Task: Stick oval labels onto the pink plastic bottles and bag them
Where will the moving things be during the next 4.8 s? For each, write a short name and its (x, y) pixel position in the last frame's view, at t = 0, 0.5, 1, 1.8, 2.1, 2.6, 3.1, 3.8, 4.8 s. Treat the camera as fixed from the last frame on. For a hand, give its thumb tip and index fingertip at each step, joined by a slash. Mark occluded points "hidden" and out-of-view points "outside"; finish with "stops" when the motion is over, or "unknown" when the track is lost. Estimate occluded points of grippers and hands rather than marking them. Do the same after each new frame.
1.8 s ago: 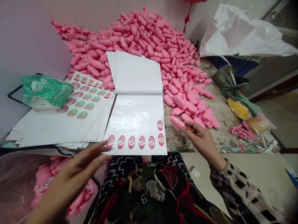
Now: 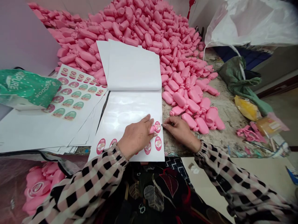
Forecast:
pink plastic bottle: (151, 129) (153, 128) (153, 128) (152, 127) (149, 132) (141, 135) (145, 141) (146, 141) (142, 140)
oval pink label: (157, 127) (157, 127) (157, 127) (158, 128) (158, 127) (157, 138) (146, 144) (147, 143) (142, 142)
small metal tweezers: (164, 124) (162, 124) hidden hidden hidden hidden hidden hidden (164, 136)
left hand: (155, 133)/(154, 121) (156, 137)/(155, 118) (158, 138)/(155, 117) (158, 138)/(155, 115) (153, 139)/(154, 120) (139, 121)/(151, 123) (139, 122)/(155, 127) (142, 125)/(156, 128) (133, 122)/(147, 128)
right hand: (164, 124)/(164, 126) (162, 124)/(164, 127) (161, 124)/(164, 126) (161, 122)/(164, 125) (163, 124)/(165, 127) (163, 132)/(166, 133) (150, 139)/(156, 140) (150, 139)/(154, 140) (151, 144)/(162, 134)

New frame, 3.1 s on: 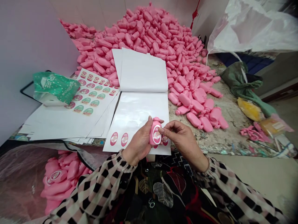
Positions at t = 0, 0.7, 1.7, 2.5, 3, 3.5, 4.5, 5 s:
pink plastic bottle: (156, 133) (156, 133) (153, 131) (153, 132) (154, 133) (156, 128) (154, 125) (155, 125)
oval pink label: (157, 134) (157, 134) (153, 133) (153, 132) (155, 133) (157, 132) (154, 127) (155, 129)
small metal tweezers: hidden hidden (172, 129) (162, 129) (163, 130) (166, 130) stops
left hand: (151, 115)/(164, 121) (154, 118)/(164, 122) (146, 116)/(157, 121) (150, 118)/(156, 121) (152, 120)/(159, 121) (152, 119)/(156, 119) (146, 118)/(151, 117) (150, 125)/(150, 119)
right hand: (160, 130)/(165, 131) (160, 130)/(163, 132) (161, 135)/(170, 127) (166, 134)/(162, 134) (166, 133)/(164, 134) (169, 132)/(166, 132) (162, 133)/(165, 131) (161, 132)/(163, 125)

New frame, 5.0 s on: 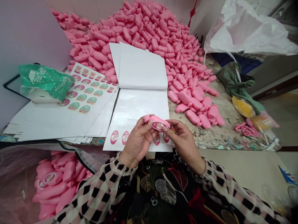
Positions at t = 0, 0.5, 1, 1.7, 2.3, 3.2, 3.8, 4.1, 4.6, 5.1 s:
pink plastic bottle: (158, 123) (163, 129) (162, 125) (162, 126) (163, 124) (161, 124) (156, 118) (151, 113) (149, 113) (155, 118)
oval pink label: (158, 126) (164, 133) (165, 128) (165, 129) (165, 125) (164, 126) (158, 120) (153, 114) (152, 114) (158, 119)
small metal tweezers: (171, 128) (176, 128) (179, 126) (178, 125) (175, 126) (173, 126) (166, 116) (162, 109) (160, 106) (164, 111)
left hand: (153, 122)/(153, 116) (164, 136)/(165, 130) (165, 133)/(165, 126) (165, 134)/(165, 127) (165, 131)/(164, 125) (164, 128)/(162, 125) (159, 125)/(159, 120) (154, 120)/(153, 116) (153, 118)/(151, 117) (159, 123)/(158, 122)
right hand: (164, 129)/(166, 122) (170, 129)/(167, 120) (174, 127)/(172, 122) (175, 125)/(174, 124) (176, 126)/(174, 118) (174, 129)/(171, 123) (167, 118)/(163, 116) (162, 113)/(157, 111) (159, 108)/(159, 111) (164, 114)/(163, 116)

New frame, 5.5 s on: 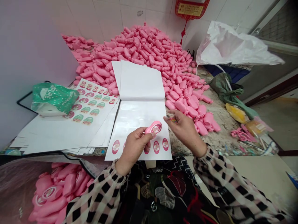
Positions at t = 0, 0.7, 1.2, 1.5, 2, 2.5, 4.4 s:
pink plastic bottle: (153, 129) (146, 131) (144, 135) (143, 132) (144, 133) (148, 136) (85, 194)
oval pink label: (156, 129) (147, 130) (144, 133) (142, 130) (144, 132) (149, 136) (85, 195)
small metal tweezers: (171, 119) (159, 129) (158, 129) (158, 148) hidden hidden hidden
left hand: (155, 133)/(155, 135) (139, 116)/(147, 118) (145, 117)/(151, 118) (144, 116)/(148, 116) (144, 116)/(149, 116) (149, 119)/(152, 119) unknown
right hand: (165, 118)/(165, 117) (154, 129)/(152, 137) (155, 134)/(153, 127) (148, 154)/(144, 134) (155, 138)/(153, 136) (142, 144)/(145, 136) (176, 119)/(176, 117)

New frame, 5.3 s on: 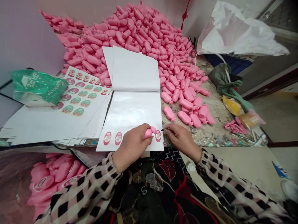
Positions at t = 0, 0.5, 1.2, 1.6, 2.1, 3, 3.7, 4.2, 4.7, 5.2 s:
pink plastic bottle: (148, 133) (151, 128) (151, 128) (151, 128) (149, 125) (143, 127) (140, 130) stops
oval pink label: (158, 136) (158, 136) (158, 136) (158, 136) (158, 135) (159, 129) (143, 130) stops
small metal tweezers: (164, 130) (163, 130) (164, 132) hidden hidden hidden hidden hidden hidden (151, 128)
left hand: (152, 136)/(152, 134) (152, 134)/(152, 131) (152, 134)/(151, 131) (151, 133)/(152, 130) (151, 131)/(152, 127) (149, 119)/(153, 120) (136, 115)/(149, 119) stops
right hand: (166, 131)/(163, 130) (164, 130)/(163, 130) (164, 132)/(164, 133) (163, 131)/(163, 132) (161, 130)/(164, 133) (164, 127)/(167, 129) (147, 127)/(150, 130) (146, 127)/(151, 130) (145, 129)/(150, 130) (143, 133)/(149, 128)

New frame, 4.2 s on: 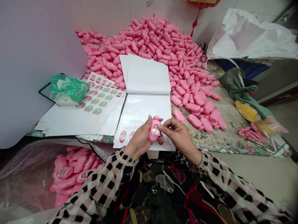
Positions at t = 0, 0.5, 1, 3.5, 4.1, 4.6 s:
pink plastic bottle: (179, 116) (179, 116) (179, 116) (173, 115) (154, 156) (154, 132)
small metal tweezers: hidden hidden (163, 128) hidden hidden (167, 133)
left hand: (151, 116)/(162, 120) (152, 117)/(161, 120) (151, 116)/(160, 120) (101, 143)/(103, 135) (164, 156)/(166, 150) (156, 133)/(153, 134)
right hand: (159, 126)/(163, 129) (159, 128)/(162, 130) (155, 132)/(161, 128) (175, 120)/(175, 115) (158, 140)/(157, 139) (168, 134)/(167, 134)

